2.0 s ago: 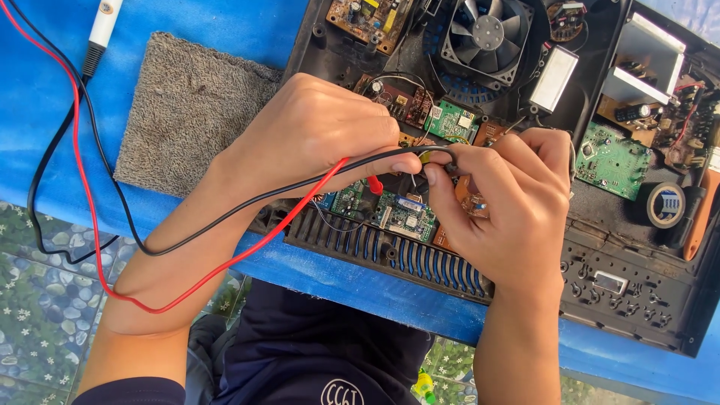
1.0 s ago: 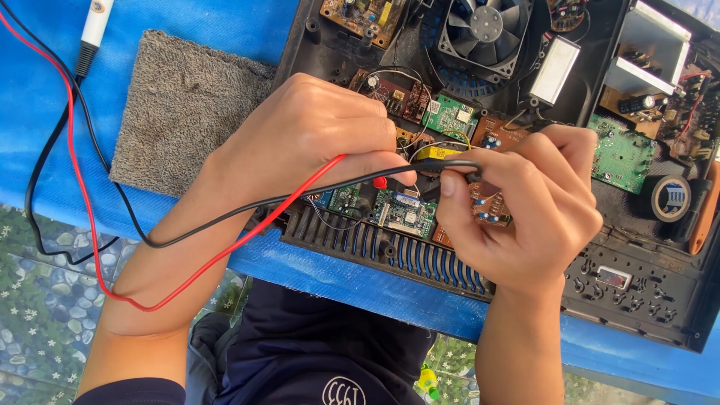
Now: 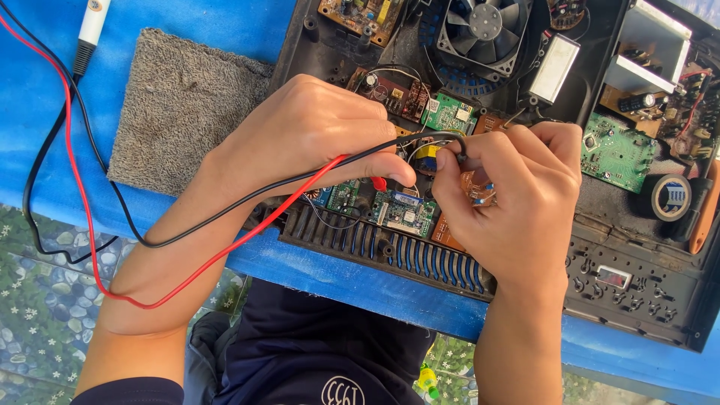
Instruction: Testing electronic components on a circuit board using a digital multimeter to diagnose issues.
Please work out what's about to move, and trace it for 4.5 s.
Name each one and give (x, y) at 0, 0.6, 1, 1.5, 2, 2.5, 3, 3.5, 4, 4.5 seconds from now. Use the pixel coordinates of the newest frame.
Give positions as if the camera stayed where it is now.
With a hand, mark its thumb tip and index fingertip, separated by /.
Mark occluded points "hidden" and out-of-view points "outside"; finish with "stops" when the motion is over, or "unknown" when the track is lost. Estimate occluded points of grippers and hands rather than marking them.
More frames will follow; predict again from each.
red multimeter probe: (378, 182) (378, 182) (386, 183) (387, 183) (392, 187) (385, 193) (385, 191) (384, 187) (384, 184) (379, 182)
black multimeter probe: (464, 161) (466, 163) (467, 167) (462, 168) (459, 168) (458, 168) (458, 167) (462, 170) (452, 169) (450, 153)
left hand: (411, 180)/(363, 159) (412, 181)/(367, 162) (411, 185)/(379, 164) (413, 182)/(368, 163) (413, 194)/(367, 166) (413, 196)/(366, 170) (413, 192)/(369, 165) (413, 188)/(368, 167) (413, 183)/(365, 159) (411, 178)/(359, 154)
right hand: (448, 151)/(457, 158) (452, 154)/(459, 165) (451, 157)/(465, 171) (448, 158)/(464, 176) (446, 159)/(462, 175) (444, 158)/(460, 174) (444, 157)/(460, 170) (446, 162)/(460, 178) (437, 162)/(455, 178) (434, 152)/(452, 168)

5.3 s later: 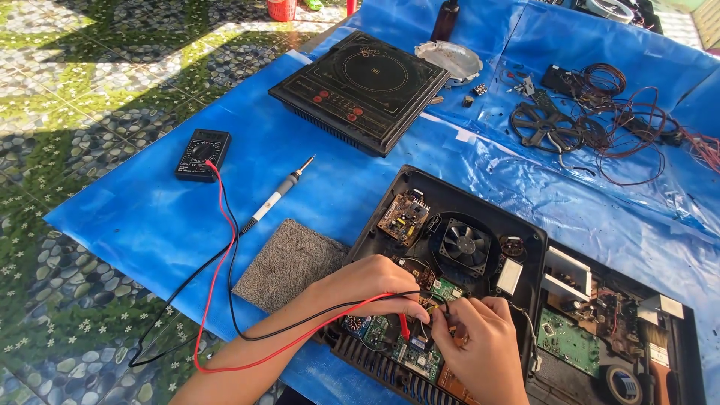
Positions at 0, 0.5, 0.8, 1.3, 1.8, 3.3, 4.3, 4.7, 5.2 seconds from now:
red multimeter probe: (403, 323) (403, 322) (403, 323) (405, 323) (408, 322) (407, 321) (403, 318) (401, 311) (397, 299)
left hand: (424, 319)/(395, 309) (423, 319)/(393, 309) (422, 321)/(394, 310) (423, 320)/(391, 309) (424, 321)/(392, 307) (427, 311)/(404, 314) (425, 308)/(400, 311) (421, 306)/(390, 296) (409, 285)/(401, 285)
right hand: (436, 316)/(447, 325) (435, 318)/(444, 324) (434, 317)/(445, 326) (432, 318)/(443, 324) (431, 317)/(439, 317) (437, 308)/(446, 326) (433, 306)/(444, 327) (429, 309)/(438, 313) (431, 303)/(440, 303)

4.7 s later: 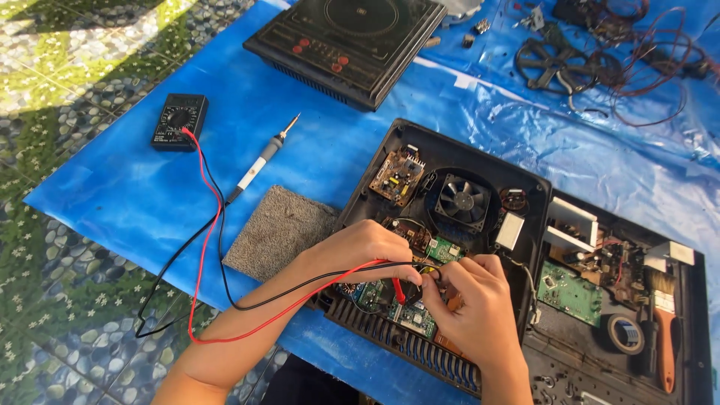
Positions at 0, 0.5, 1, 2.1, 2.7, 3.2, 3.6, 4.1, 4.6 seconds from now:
red multimeter probe: (397, 288) (393, 276) (439, 221) (443, 207) (463, 236) (456, 241) (472, 233) (474, 233) (474, 248)
black multimeter probe: (439, 278) (441, 277) (452, 284) (453, 235) (480, 240) (480, 248) (497, 250) (480, 241) (489, 254)
left hand: (418, 282)/(385, 272) (405, 261)/(397, 261) (404, 238)/(415, 222) (402, 245)/(418, 220) (408, 258)/(419, 241) (409, 253)/(409, 242) (411, 257)/(406, 242) (412, 256)/(417, 242) (410, 259)/(415, 257)
right hand: (428, 283)/(437, 287) (428, 277)/(438, 277) (446, 282)/(466, 243) (393, 286)/(421, 220) (425, 266)/(429, 237) (433, 266)/(438, 242) (435, 272)/(440, 243) (427, 273)/(430, 236) (449, 268)/(452, 250)

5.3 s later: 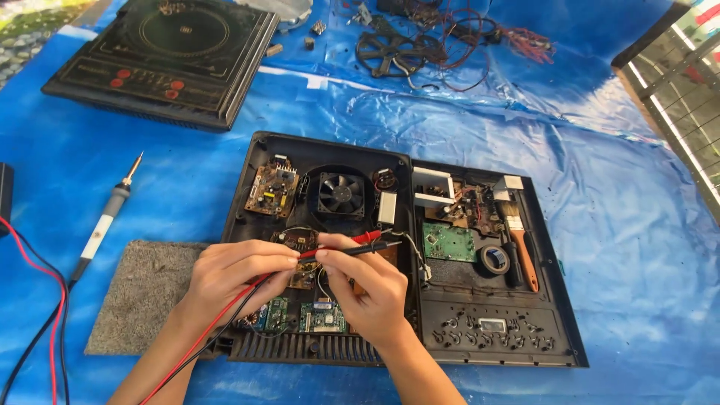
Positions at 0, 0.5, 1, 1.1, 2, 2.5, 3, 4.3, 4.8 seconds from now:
red multimeter probe: (351, 242) (359, 243) (347, 242) (347, 243) (347, 235) (343, 240) (330, 250) (50, 147) (71, 146)
black multimeter probe: (360, 250) (368, 254) (348, 257) (348, 258) (339, 230) (337, 236) (332, 244) (25, 145) outside
left hand: (292, 271)/(292, 262) (292, 276)/(299, 258) (292, 273)/(303, 251) (293, 274)/(303, 253) (285, 256)/(289, 247) (284, 262)/(287, 252) (287, 264)/(287, 253) (27, 133)/(55, 160) outside/(23, 116)
right hand: (327, 266)/(322, 254) (332, 270)/(328, 259) (316, 279)/(310, 258) (312, 286)/(307, 256) (304, 282)/(303, 241) (309, 278)/(304, 241) (306, 281)/(301, 245) (301, 277)/(300, 233) (302, 283)/(304, 228)

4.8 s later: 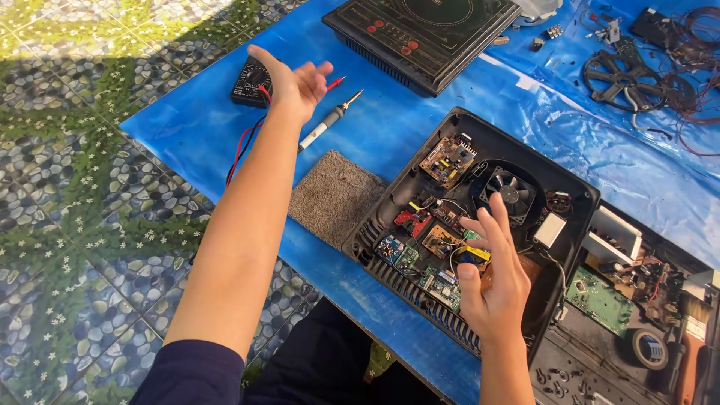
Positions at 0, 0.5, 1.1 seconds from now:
black multimeter probe: (315, 79) (328, 89) (328, 89)
left hand: (244, 51)/(314, 56) (493, 274)/(515, 238) (443, 381)/(460, 379)
right hand: (461, 256)/(484, 212) (511, 256)/(520, 216) (503, 368)/(421, 315)

